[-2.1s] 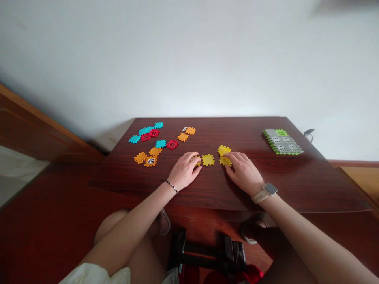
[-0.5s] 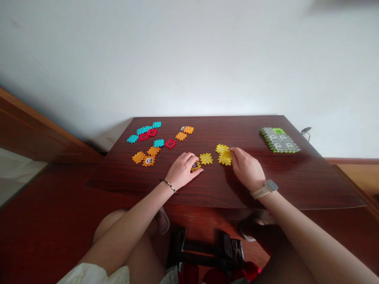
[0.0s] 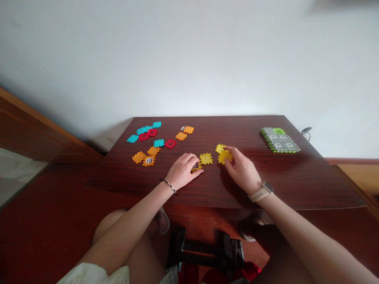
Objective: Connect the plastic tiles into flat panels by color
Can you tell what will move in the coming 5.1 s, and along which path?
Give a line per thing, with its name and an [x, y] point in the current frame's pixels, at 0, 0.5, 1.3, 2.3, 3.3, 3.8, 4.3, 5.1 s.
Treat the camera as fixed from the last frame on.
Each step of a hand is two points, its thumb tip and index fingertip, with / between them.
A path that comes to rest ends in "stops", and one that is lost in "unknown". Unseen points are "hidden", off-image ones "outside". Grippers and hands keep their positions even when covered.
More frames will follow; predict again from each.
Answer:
yellow tile with white window: [196, 166] [197, 166] [197, 167] [190, 162] stops
plain yellow tile: [226, 155] [221, 156] [218, 156] [212, 170] [208, 169] stops
plain yellow tile: [223, 161] [223, 161] [223, 161] [223, 161] [224, 161] [220, 167] stops
left hand: [202, 170]/[199, 166] [203, 170]/[200, 166] [200, 162]/[200, 163] [189, 160]/[192, 159] [206, 176]/[209, 174] [205, 175]/[210, 173] [206, 177]/[211, 174] [207, 179]/[212, 176]
right hand: [227, 160]/[224, 150] [220, 163]/[219, 149] [217, 162]/[217, 150] [214, 169]/[214, 165] [224, 164]/[223, 155] [221, 171]/[214, 160] [220, 172]/[214, 161] [220, 166]/[216, 162]

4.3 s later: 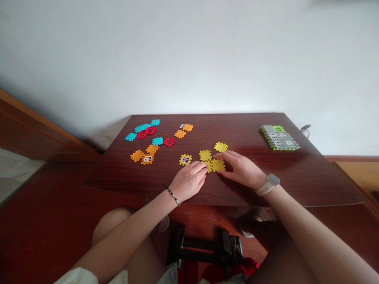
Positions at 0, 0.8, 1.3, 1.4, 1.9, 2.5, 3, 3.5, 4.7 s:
right hand: [220, 170]/[214, 159] [219, 163]/[216, 160] [219, 165]/[215, 166] stops

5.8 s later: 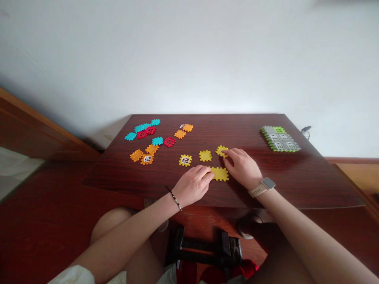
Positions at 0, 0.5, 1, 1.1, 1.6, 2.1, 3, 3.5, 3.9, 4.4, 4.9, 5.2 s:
plain orange tile: [188, 128] [188, 128] [188, 128] [188, 128] [188, 128] [188, 128] [188, 128] [188, 128] [188, 128] [189, 130] [188, 134] [174, 130]
left hand: [208, 180]/[214, 179] [208, 180]/[214, 179] [209, 180]/[215, 179] [209, 180]/[215, 179] [209, 180]/[215, 179] [210, 180]/[215, 179] [209, 180]/[215, 179] [209, 181]/[216, 179] [195, 149]/[198, 141] [191, 137]/[191, 132] [191, 135]/[186, 134] [178, 129]/[174, 131]
right hand: [226, 158]/[222, 153] [228, 157]/[223, 146] [225, 160]/[222, 149] [225, 160]/[223, 148] [223, 161]/[221, 151] [224, 160]/[222, 149] [231, 148]/[229, 149] [228, 150]/[227, 149] stops

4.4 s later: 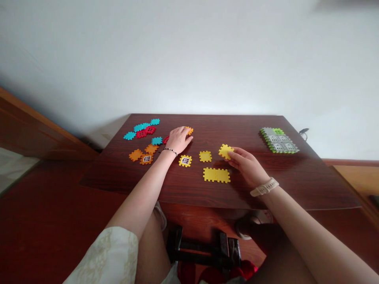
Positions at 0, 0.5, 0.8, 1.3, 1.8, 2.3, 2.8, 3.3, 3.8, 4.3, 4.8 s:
plain yellow tile: [210, 174] [210, 174] [210, 174] [210, 174] [210, 174] [212, 176] [210, 179] [211, 180] stops
plain yellow tile: [223, 176] [223, 176] [223, 176] [223, 176] [223, 176] [226, 178] [224, 182] stops
plain yellow tile: [226, 151] [227, 152] [227, 151] [226, 152] [224, 155] [220, 157] [209, 167] [209, 169] stops
plain orange tile: [189, 130] [188, 135] [174, 130] [173, 133] stops
small white window insert: [183, 127] [183, 127] [183, 127] [183, 127] [196, 139] stops
left hand: [191, 137]/[191, 132] [191, 136]/[186, 134] [178, 129]/[174, 131] [183, 138]/[183, 134] [200, 152]/[203, 147] [214, 193]/[218, 185] [215, 213]/[216, 188] [207, 200]/[216, 188] stops
right hand: [227, 152]/[226, 152] [228, 151]/[227, 151] [229, 151]/[227, 150] [227, 152]/[226, 151] [225, 154]/[225, 149] [221, 159]/[220, 152] [212, 167]/[208, 160] [213, 168]/[207, 162] [213, 169]/[205, 163] stops

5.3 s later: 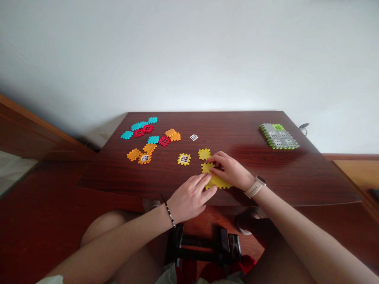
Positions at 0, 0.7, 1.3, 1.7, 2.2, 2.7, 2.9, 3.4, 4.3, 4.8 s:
plain yellow tile: [204, 154] [204, 154] [223, 158] [230, 160] [234, 162] [235, 160] [233, 157] [232, 156] [228, 155] [221, 162]
left hand: [203, 199]/[215, 188] [204, 201]/[215, 186] [216, 192]/[219, 178] [216, 184]/[220, 176] stops
right hand: [212, 168]/[206, 163] [209, 167]/[203, 155] [225, 164]/[223, 153] [232, 165]/[232, 154] [238, 170]/[233, 154] [239, 167]/[233, 153] [239, 163]/[233, 152] [241, 163]/[239, 158] [233, 158]/[230, 151] [227, 164]/[219, 156]

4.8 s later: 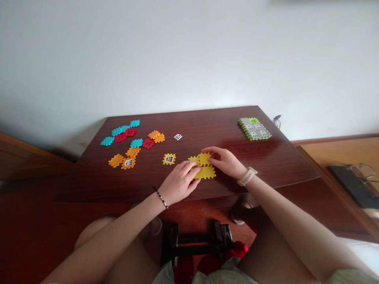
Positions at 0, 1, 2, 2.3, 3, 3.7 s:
left hand: [199, 180]/[203, 170] [198, 180]/[204, 169] [198, 179]/[204, 170] [199, 179]/[205, 169] [200, 180]/[205, 169] [176, 154]/[178, 147]
right hand: [210, 160]/[202, 153] [210, 160]/[202, 154] [208, 160]/[201, 156] [207, 160]/[200, 157] [209, 160]/[202, 160] [209, 159]/[204, 160]

